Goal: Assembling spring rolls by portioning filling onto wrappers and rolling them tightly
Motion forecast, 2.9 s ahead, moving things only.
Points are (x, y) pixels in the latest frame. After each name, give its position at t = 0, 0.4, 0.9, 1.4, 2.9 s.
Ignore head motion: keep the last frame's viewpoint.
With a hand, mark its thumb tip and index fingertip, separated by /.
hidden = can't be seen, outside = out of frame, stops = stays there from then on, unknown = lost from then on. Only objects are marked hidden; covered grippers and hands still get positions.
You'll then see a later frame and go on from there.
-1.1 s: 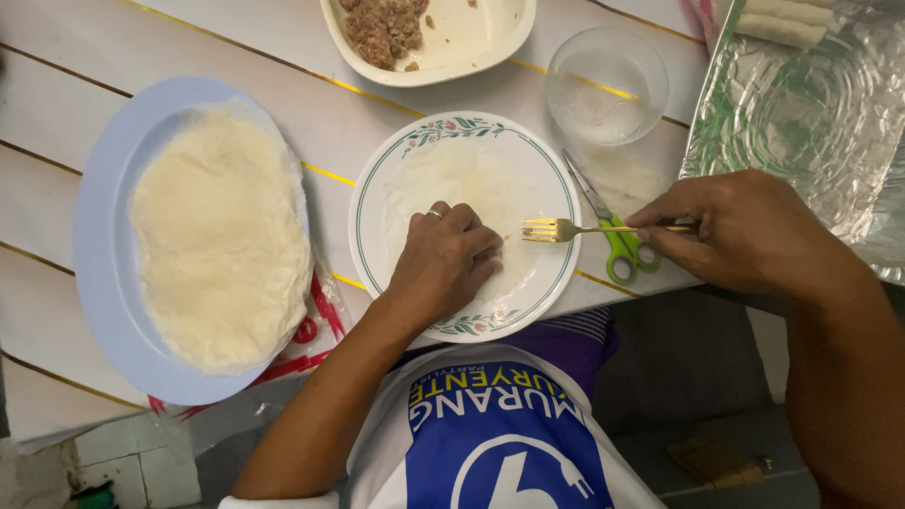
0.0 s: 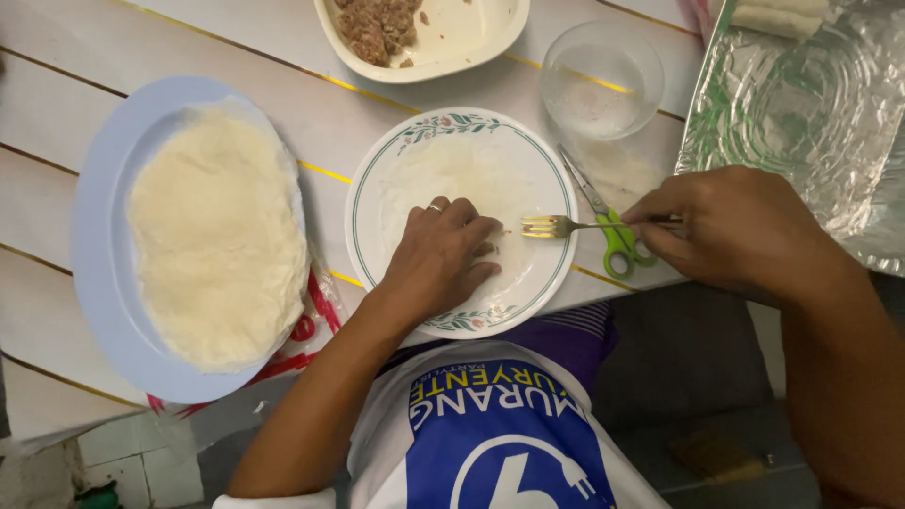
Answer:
gold metal fork: (583, 226) (558, 226) (562, 237) (560, 249) (570, 268)
right hand: (646, 236)/(632, 223) (613, 244)/(603, 228) (604, 266)/(597, 254) (598, 274)/(598, 265) (619, 301)/(609, 282)

